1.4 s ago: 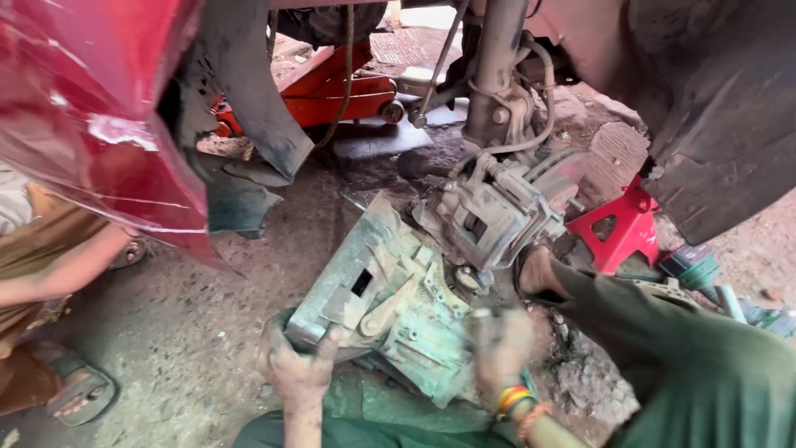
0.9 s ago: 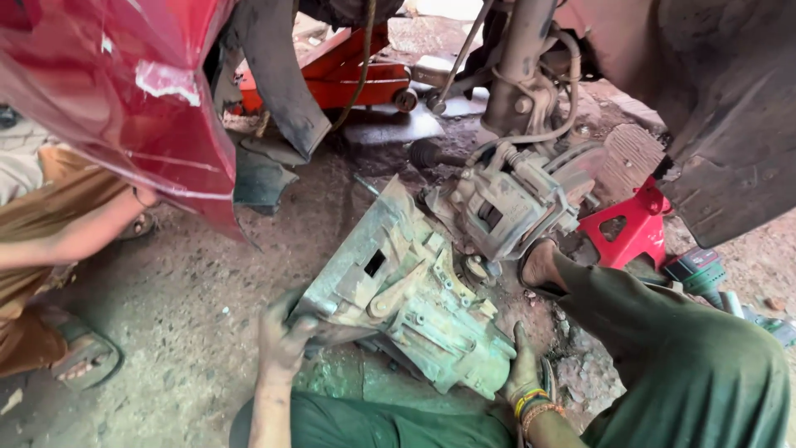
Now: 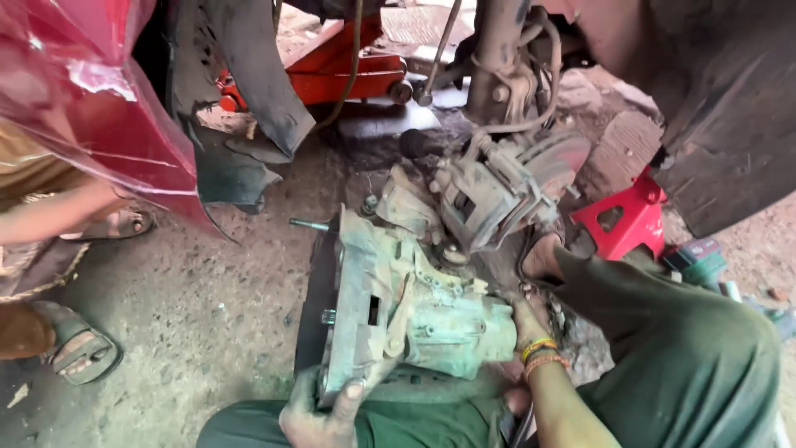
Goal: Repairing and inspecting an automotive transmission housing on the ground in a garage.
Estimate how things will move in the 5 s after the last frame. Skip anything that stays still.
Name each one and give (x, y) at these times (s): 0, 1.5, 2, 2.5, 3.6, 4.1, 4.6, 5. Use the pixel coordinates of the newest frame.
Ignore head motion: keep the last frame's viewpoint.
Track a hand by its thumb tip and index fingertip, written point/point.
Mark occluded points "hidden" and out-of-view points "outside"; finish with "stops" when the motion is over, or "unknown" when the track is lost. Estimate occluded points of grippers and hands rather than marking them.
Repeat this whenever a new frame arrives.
grey metal transmission housing: (400, 299) hidden (356, 242) (402, 255) (410, 337) (396, 357) (399, 343) (451, 386)
left hand: (356, 369)/(331, 356) outside unknown

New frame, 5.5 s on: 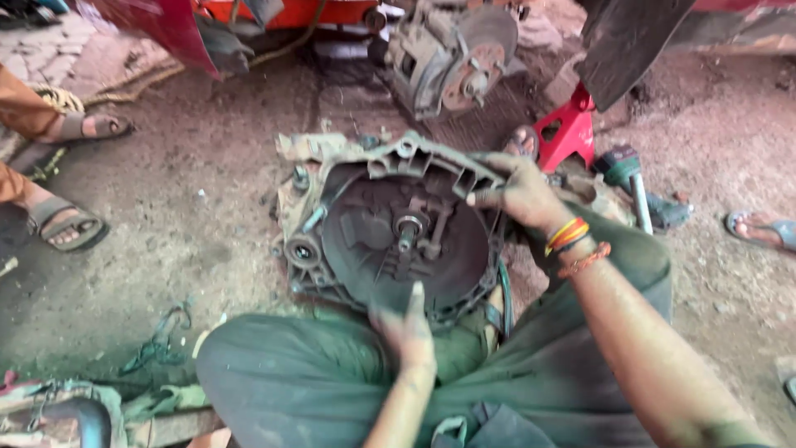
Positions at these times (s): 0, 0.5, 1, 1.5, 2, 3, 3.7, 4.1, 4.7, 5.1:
grey metal transmission housing: (396, 227) (411, 211) (405, 222) (402, 230) (394, 231) stops
round clutch release bearing: (412, 224) (437, 194) hidden hidden hidden (431, 221) (415, 239) (410, 233) (391, 260) (524, 273)
left hand: (420, 285)/(375, 288) (441, 217)/(426, 188) (441, 233)/(410, 201) (436, 240)/(403, 206) (422, 232)/(403, 217) (427, 231)/(401, 216) (410, 208)/(400, 211) (411, 214)/(401, 218) (397, 236)/(398, 238) (417, 233)/(386, 228)

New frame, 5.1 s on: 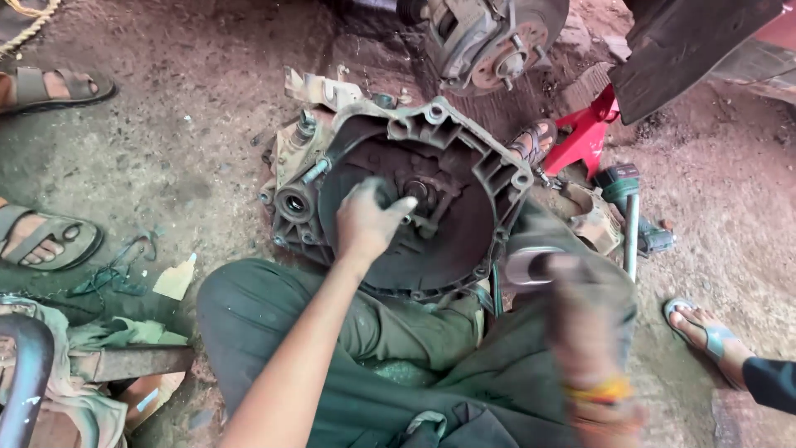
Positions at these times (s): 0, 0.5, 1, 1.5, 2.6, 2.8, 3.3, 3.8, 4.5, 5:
grey metal transmission housing: (398, 193) (398, 193) (398, 193) (398, 193) (393, 195) (395, 193) (386, 194) (386, 196) (417, 180) (410, 195)
round clutch release bearing: (529, 266) (676, 310) (583, 323) hidden hidden hidden hidden hidden hidden hidden
left hand: (416, 207)/(384, 195) (380, 173)/(375, 199) (429, 338)/(409, 326) (437, 343)/(425, 334) (390, 206)/(387, 216) (392, 206)/(388, 216) (388, 227)/(388, 216) (386, 224)/(389, 221) (308, 98)/(300, 94) (431, 141)/(408, 142)
right hand: (555, 261)/(541, 256) (688, 311)/(684, 302) (596, 312)/(590, 312) (686, 268)/(684, 256) (430, 215)/(444, 220) (427, 211)/(437, 217) (423, 198)/(429, 202) (425, 199)/(428, 199) (515, 239)/(542, 225) (459, 233)/(487, 229)

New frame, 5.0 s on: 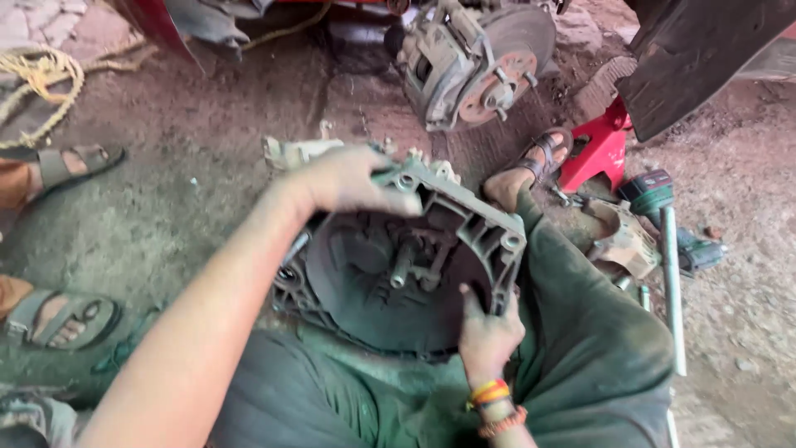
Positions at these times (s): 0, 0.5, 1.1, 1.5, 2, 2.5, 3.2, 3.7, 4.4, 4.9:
grey metal transmission housing: (398, 255) (393, 230) (390, 230) (389, 236) (390, 235) (390, 236) (390, 236) (399, 254) (395, 256) (337, 281)
left hand: (412, 195)/(396, 191) (425, 196)/(383, 173) (434, 199)/(391, 165) (438, 197)/(394, 161) (298, 155)/(292, 124) (253, 304)/(216, 280) (333, 359)/(313, 313) (384, 135)/(371, 128) (373, 157)/(367, 153) (139, 251)/(318, 255)
right hand: (465, 283)/(498, 273) (482, 243)/(492, 245) (436, 234)/(425, 236) (429, 228)/(420, 231) (405, 262)/(441, 227) (393, 285)/(408, 264) (453, 237)/(452, 239) (415, 218)/(419, 224) (374, 297)/(376, 261) (587, 277)/(521, 254)

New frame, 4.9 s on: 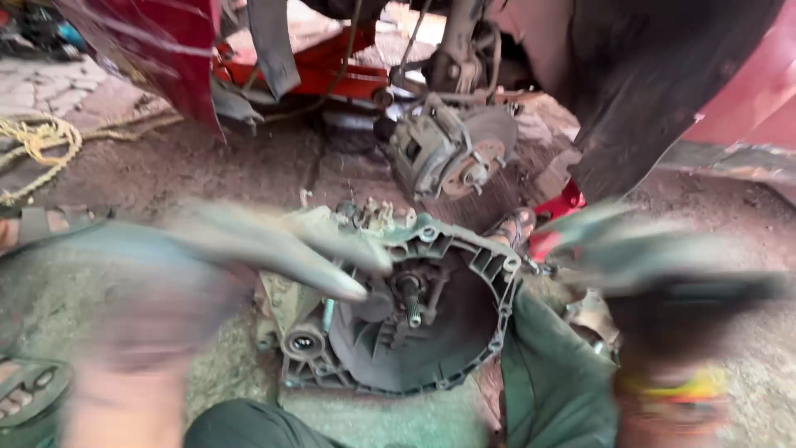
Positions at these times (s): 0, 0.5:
left hand: (260, 273)/(353, 288) (148, 263)/(326, 297)
right hand: (560, 301)/(505, 291) (761, 240)/(613, 288)

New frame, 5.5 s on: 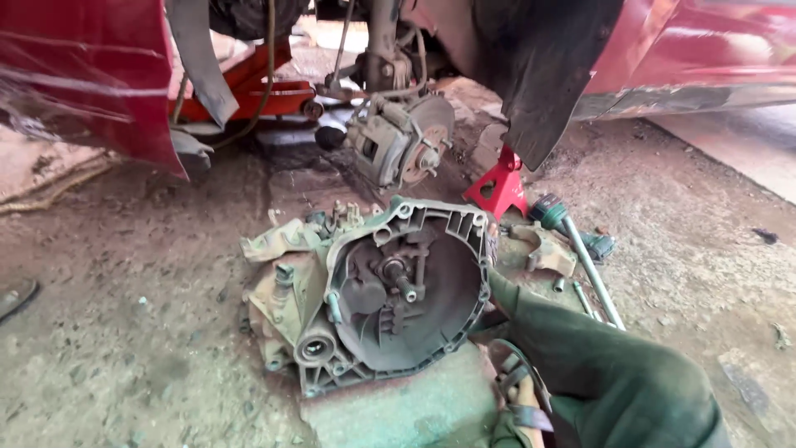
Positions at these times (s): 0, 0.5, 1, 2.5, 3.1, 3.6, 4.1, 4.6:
grey metal transmission housing: (373, 296) (373, 296) (373, 296) (392, 290) (434, 270) (459, 241) (472, 239) (453, 277)
round clutch release bearing: hidden hidden hidden hidden (558, 329) (547, 326) (585, 291) (563, 300)

